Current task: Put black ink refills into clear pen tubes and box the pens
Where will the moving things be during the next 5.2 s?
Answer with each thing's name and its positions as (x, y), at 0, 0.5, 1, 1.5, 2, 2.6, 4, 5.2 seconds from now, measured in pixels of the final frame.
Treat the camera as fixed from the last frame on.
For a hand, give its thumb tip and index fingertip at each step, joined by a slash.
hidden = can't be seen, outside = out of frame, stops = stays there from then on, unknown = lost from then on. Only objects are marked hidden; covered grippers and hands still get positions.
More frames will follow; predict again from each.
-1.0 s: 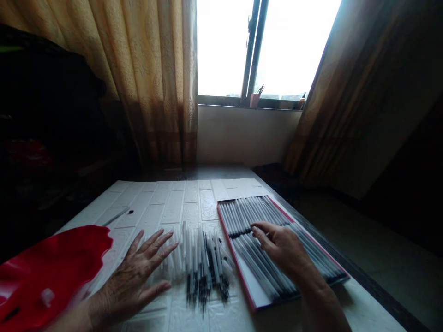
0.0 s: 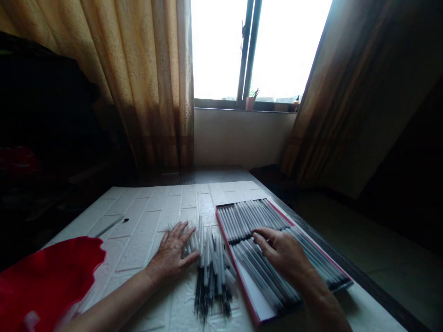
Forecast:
pile of clear pen tubes: (186, 240) (200, 235) (197, 231) (197, 228) (199, 227) (185, 228) stops
pile of black ink refills: (212, 281) (211, 281) (214, 283) (212, 281) (213, 279) (197, 277) stops
left hand: (196, 252)/(194, 229) (196, 257)/(197, 228) (220, 288)/(220, 237) (220, 253)/(215, 226) (208, 244)/(208, 227) (167, 271)/(172, 247) (166, 257)/(168, 260) (168, 252)/(171, 248)
right hand: (256, 234)/(250, 234) (255, 234)/(249, 235) (255, 234)/(249, 234) (256, 234)/(250, 234) (258, 271)/(257, 270) (233, 259)/(233, 266) (193, 240)/(191, 245) (192, 237)/(191, 241)

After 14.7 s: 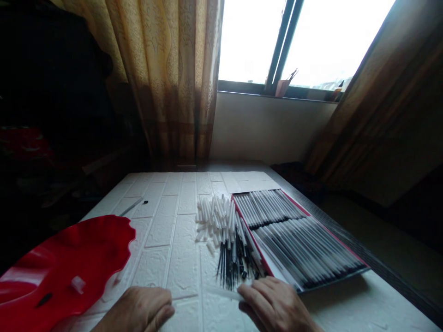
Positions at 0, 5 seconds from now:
clear pen tube: (228, 294) (199, 289)
left hand: (178, 312)/(165, 327) (174, 304)/(178, 296)

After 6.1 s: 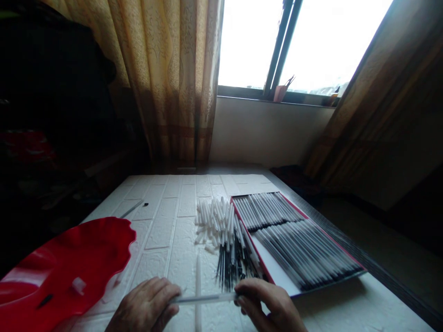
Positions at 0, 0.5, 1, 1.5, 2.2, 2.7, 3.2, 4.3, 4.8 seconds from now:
clear pen tube: (204, 299) (205, 297) (205, 298) (204, 299) (204, 300) (203, 303) (205, 299) (203, 297) (195, 287)
black ink refill: hidden hidden hidden hidden hidden hidden hidden (207, 296) (238, 278)
left hand: (178, 312)/(180, 295) (175, 305)/(179, 294) (177, 307)/(179, 301) (175, 304)/(180, 296) (175, 304)/(177, 306) (176, 304)/(174, 316) (177, 310)/(179, 307) (177, 311)/(175, 315) (171, 297)/(168, 310)
right hand: (241, 299)/(237, 296) (242, 299)/(237, 295) (241, 299)/(236, 295) (240, 299)/(235, 295) (242, 300)/(234, 298) (242, 303)/(233, 301) (244, 297)/(236, 296) (244, 290)/(233, 283) (270, 273)/(272, 289)

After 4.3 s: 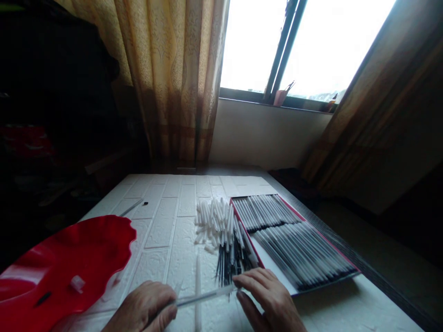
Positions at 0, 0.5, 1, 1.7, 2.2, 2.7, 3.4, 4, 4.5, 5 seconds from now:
clear pen tube: (202, 296) (195, 286) (188, 269) (198, 296) (207, 324) (239, 284) (209, 292) (214, 294) stops
black ink refill: (206, 295) (237, 277) (223, 274) (213, 275) stops
left hand: (178, 310)/(175, 314) (171, 295)/(167, 309) (169, 283)/(165, 299) unknown
right hand: (243, 290)/(233, 283) (269, 272)/(270, 288) (248, 294)/(248, 312) (239, 316)/(233, 284) unknown

